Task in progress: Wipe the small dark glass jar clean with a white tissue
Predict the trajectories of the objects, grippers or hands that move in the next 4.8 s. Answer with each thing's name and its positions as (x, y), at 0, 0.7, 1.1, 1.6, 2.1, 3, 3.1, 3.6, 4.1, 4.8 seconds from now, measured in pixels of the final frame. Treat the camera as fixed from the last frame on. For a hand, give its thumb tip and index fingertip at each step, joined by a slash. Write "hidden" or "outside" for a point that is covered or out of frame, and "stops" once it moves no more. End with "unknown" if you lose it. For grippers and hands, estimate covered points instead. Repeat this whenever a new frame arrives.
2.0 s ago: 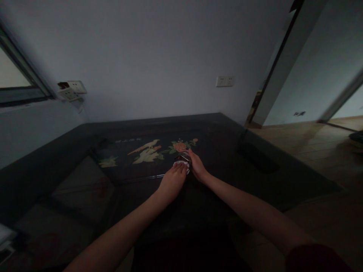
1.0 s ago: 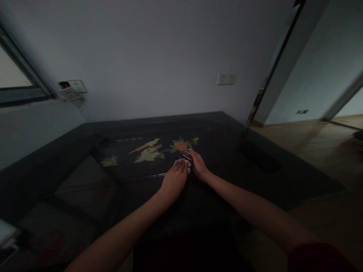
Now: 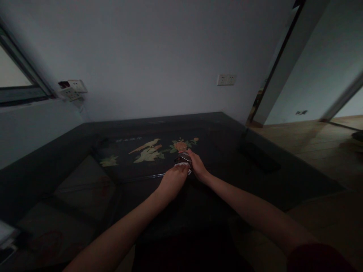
white tissue: (184, 165) (186, 166) (187, 168) (183, 160) (175, 159) (188, 166) (186, 165) stops
left hand: (183, 174)/(189, 170) (188, 169)/(191, 171) (184, 176)/(189, 173) (179, 168)/(182, 168) (183, 161)/(181, 164) (183, 174)/(189, 170) (184, 173)/(188, 171) (184, 177)/(188, 174) (186, 174)/(189, 173) (183, 175)/(188, 171)
right hand: (189, 149)/(180, 154) (189, 149)/(181, 153) (188, 149)/(180, 154) (187, 148)/(179, 153) (183, 154)/(180, 148) (192, 148)/(180, 151) stops

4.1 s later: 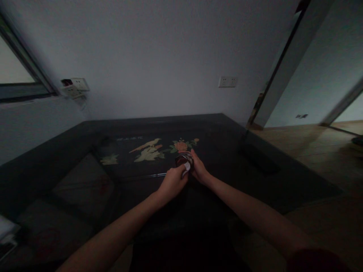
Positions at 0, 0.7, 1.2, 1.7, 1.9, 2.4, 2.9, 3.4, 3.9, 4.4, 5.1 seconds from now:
left hand: (186, 174)/(189, 173) (183, 176)/(188, 171) (187, 172)/(189, 174) (181, 173)/(186, 166) (182, 176)/(188, 170) (187, 174)/(190, 174) (183, 174)/(187, 168) (186, 172)/(190, 173) (182, 173)/(187, 166) (185, 173)/(190, 174) (182, 174)/(187, 167)

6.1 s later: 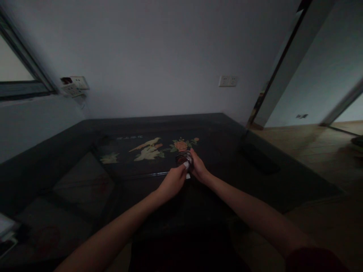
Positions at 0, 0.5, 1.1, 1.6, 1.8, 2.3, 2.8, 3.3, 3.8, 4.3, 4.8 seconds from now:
white tissue: (187, 167) (181, 162) (185, 166) (182, 164) (180, 163) (186, 167) (183, 165) (185, 167) (186, 167) (181, 163) (186, 167)
left hand: (185, 172)/(189, 174) (182, 173)/(186, 164) (184, 171)/(189, 171) (181, 174)/(186, 167) (181, 173)/(186, 166) (185, 172)/(189, 173) (182, 175)/(188, 168) (182, 175)/(188, 172) (185, 172)/(187, 175) (180, 173)/(186, 166) (186, 172)/(188, 173)

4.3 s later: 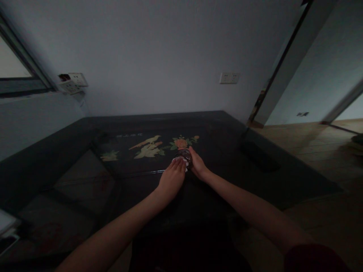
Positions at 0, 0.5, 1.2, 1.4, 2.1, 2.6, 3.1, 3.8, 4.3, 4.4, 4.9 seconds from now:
white tissue: (181, 161) (186, 165) (184, 162) (185, 164) (186, 163) (187, 166) (187, 167) (187, 165) (186, 165) (183, 164) (187, 167)
left hand: (181, 171)/(186, 163) (186, 170)/(188, 170) (183, 170)/(187, 165) (183, 172)/(190, 166) (183, 172)/(191, 165) (183, 173)/(190, 172) (185, 173)/(191, 172) (186, 168)/(190, 171) (184, 174)/(189, 169) (183, 173)/(187, 166) (184, 171)/(189, 172)

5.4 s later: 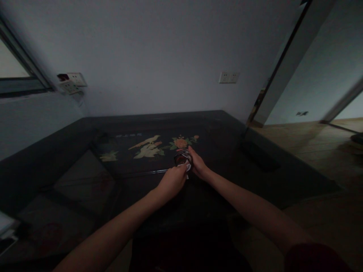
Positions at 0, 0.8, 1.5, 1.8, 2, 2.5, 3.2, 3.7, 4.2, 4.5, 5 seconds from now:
white tissue: (187, 167) (185, 165) (183, 164) (179, 157) (177, 155) (181, 161) (186, 162) (188, 165) (188, 166) (184, 163) (186, 165)
left hand: (184, 173)/(189, 172) (186, 170)/(187, 173) (179, 170)/(184, 169) (179, 162)/(180, 164) (180, 160)/(177, 164) (188, 166)/(185, 164) (184, 170)/(188, 168) (183, 174)/(188, 172) (187, 173)/(191, 172) (183, 172)/(187, 166) (183, 174)/(189, 169)

